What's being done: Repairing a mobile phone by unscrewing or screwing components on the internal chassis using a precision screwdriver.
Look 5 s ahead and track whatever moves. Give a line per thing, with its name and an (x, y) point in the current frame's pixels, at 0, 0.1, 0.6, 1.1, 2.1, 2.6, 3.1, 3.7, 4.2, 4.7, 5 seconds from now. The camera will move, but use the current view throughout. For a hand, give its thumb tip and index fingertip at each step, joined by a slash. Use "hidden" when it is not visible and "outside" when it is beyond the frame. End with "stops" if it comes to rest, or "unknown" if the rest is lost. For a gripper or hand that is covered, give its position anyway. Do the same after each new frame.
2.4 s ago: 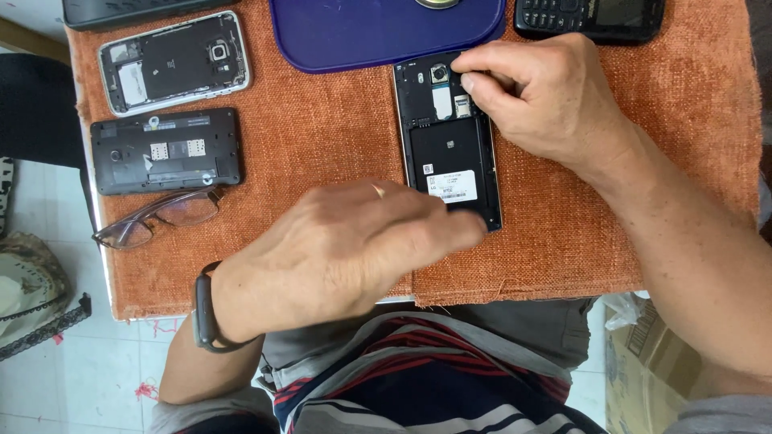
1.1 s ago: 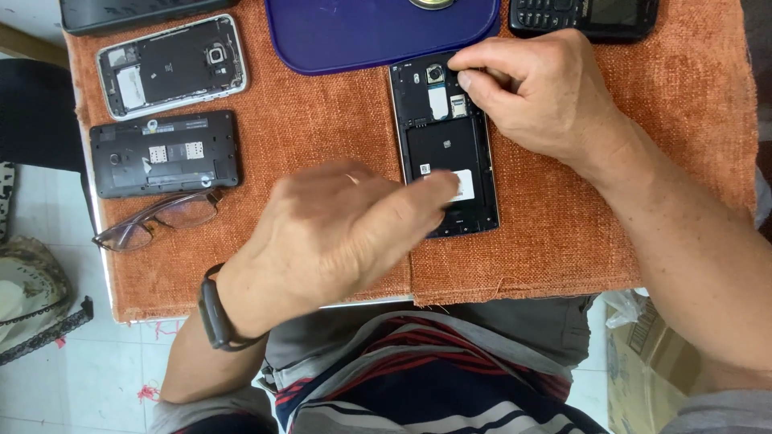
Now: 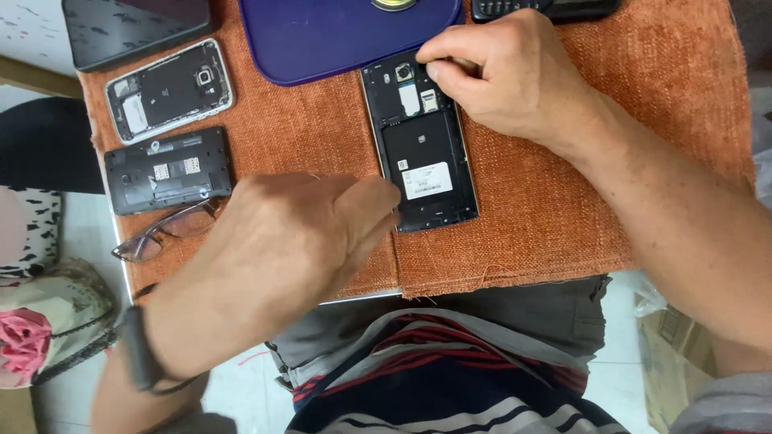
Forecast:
black precision screwdriver: hidden hidden hidden hidden (336, 168) (346, 195) (349, 196) (347, 197) (345, 200) (362, 213) (351, 205)
left hand: (360, 197)/(351, 232) (329, 215)/(347, 249) (356, 194)/(380, 197) (394, 272)/(382, 256) (339, 197)/(343, 116) (354, 200)/(341, 165) (356, 202)/(346, 169) (355, 204)/(340, 172) (355, 211)/(337, 175) (369, 216)/(358, 196) (360, 216)/(346, 188)

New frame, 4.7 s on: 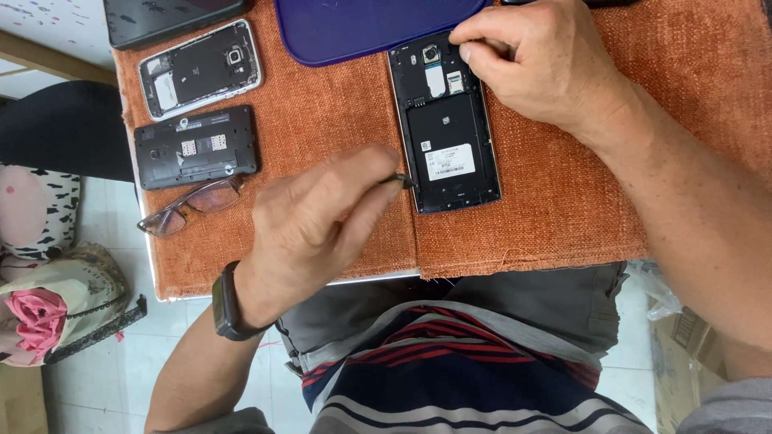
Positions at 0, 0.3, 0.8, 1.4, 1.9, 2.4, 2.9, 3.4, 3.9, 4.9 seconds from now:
black precision screwdriver: (391, 181) (381, 173) (393, 182) (393, 184) (376, 182) (406, 167) (436, 152) (402, 153) (402, 155) (410, 174)
left hand: (397, 185)/(389, 162) (388, 185)/(378, 152) (385, 191)/(385, 171) (391, 195)/(387, 170) (388, 195)/(386, 157) (380, 188)/(396, 151) (438, 180)/(437, 134) (426, 183)/(373, 204) (424, 180)/(368, 193) (397, 237)/(399, 209)
right hand: (472, 33)/(453, 40) (472, 32)/(454, 38) (472, 33)/(454, 38) (473, 32)/(454, 38) (487, 32)/(466, 37) outside (424, 161)/(407, 125) (389, 166)/(362, 133) (392, 158)/(355, 131) (390, 163)/(384, 146)

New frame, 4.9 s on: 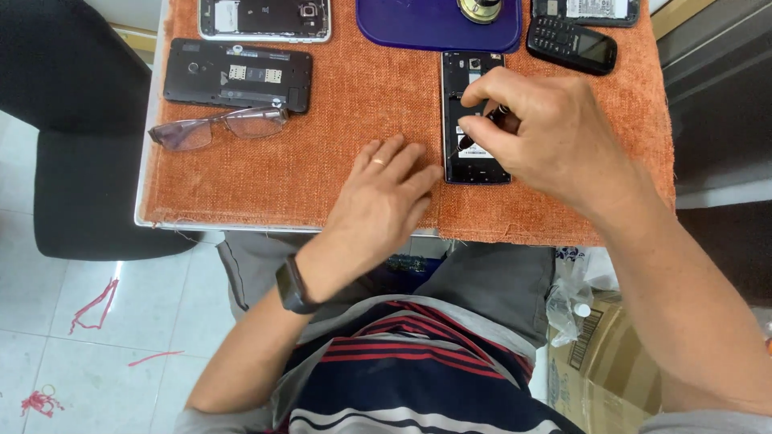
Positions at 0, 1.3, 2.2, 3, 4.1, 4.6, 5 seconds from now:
black precision screwdriver: (482, 128) (494, 143) (488, 146) (468, 133) (477, 131) (471, 127) (464, 129)
left hand: (432, 197)/(440, 171) (473, 214)/(463, 162) (475, 216)/(463, 159) (468, 228)/(454, 186) (462, 185)/(445, 183) (533, 234)/(529, 178) (531, 231)/(522, 176)
right hand: (466, 117)/(471, 99) (489, 136)/(485, 118) (488, 138)/(486, 123) (471, 123)/(448, 108) (478, 130)/(465, 110) (476, 121)/(459, 105) (473, 135)/(450, 120)

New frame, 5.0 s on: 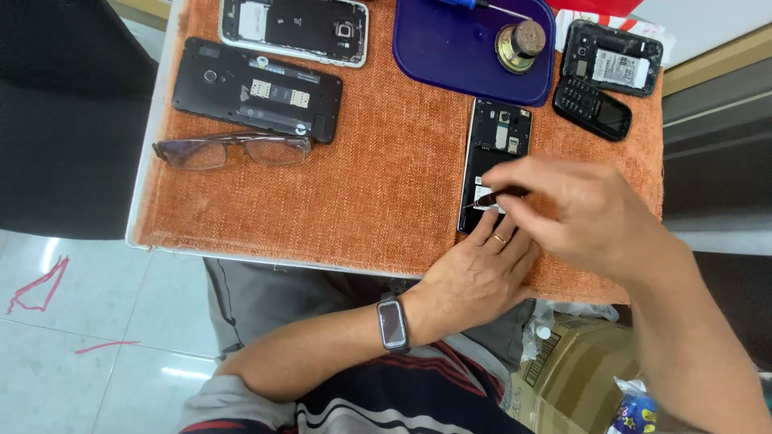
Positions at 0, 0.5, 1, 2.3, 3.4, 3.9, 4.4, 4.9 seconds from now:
left hand: (539, 293)/(537, 237) (431, 165)/(426, 182) (533, 187)/(507, 185) (420, 215)/(429, 198) (468, 248)/(457, 187) (471, 245)/(457, 183) (471, 247)/(455, 185) (470, 247)/(462, 185)
right hand: (506, 202)/(487, 185) (494, 199)/(503, 195) (502, 220)/(487, 209) (483, 199)/(482, 202) (507, 218)/(481, 204) (508, 211)/(483, 204) (487, 204)/(487, 190) (510, 215)/(476, 205)

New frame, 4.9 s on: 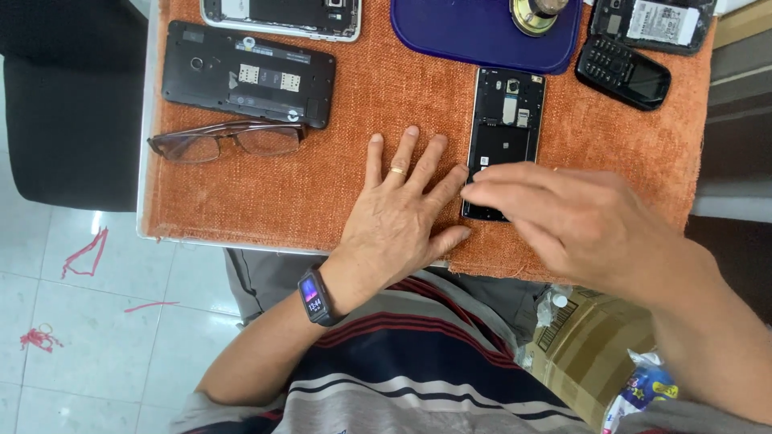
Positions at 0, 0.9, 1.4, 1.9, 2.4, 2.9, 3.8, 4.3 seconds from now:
right hand: (508, 207)/(471, 198) (500, 193)/(471, 169) (502, 218)/(471, 191) (490, 212)/(475, 195) (492, 199)/(473, 187) (496, 211)/(468, 193) (493, 205)/(463, 187) (489, 206)/(465, 183)

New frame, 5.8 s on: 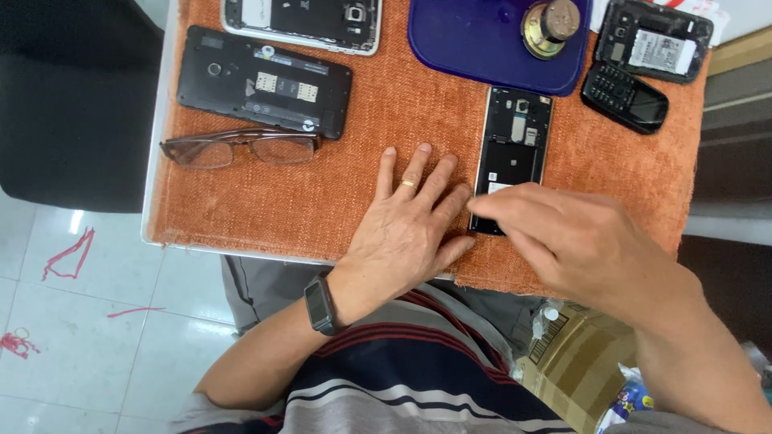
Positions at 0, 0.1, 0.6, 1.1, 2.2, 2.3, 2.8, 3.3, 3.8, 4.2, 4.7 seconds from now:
black precision screwdriver: hidden (491, 207) hidden hidden hidden hidden (488, 207) (495, 206) (503, 193) (509, 183) (517, 170)
right hand: (505, 226)/(476, 208) (495, 212)/(494, 198) (517, 225)/(494, 217) (505, 226)/(486, 211) (511, 219)/(489, 206) (507, 215)/(487, 198) (492, 216)/(479, 196) (501, 201)/(510, 180) (505, 217)/(476, 197) (489, 198)/(473, 186) (503, 174)/(488, 149)

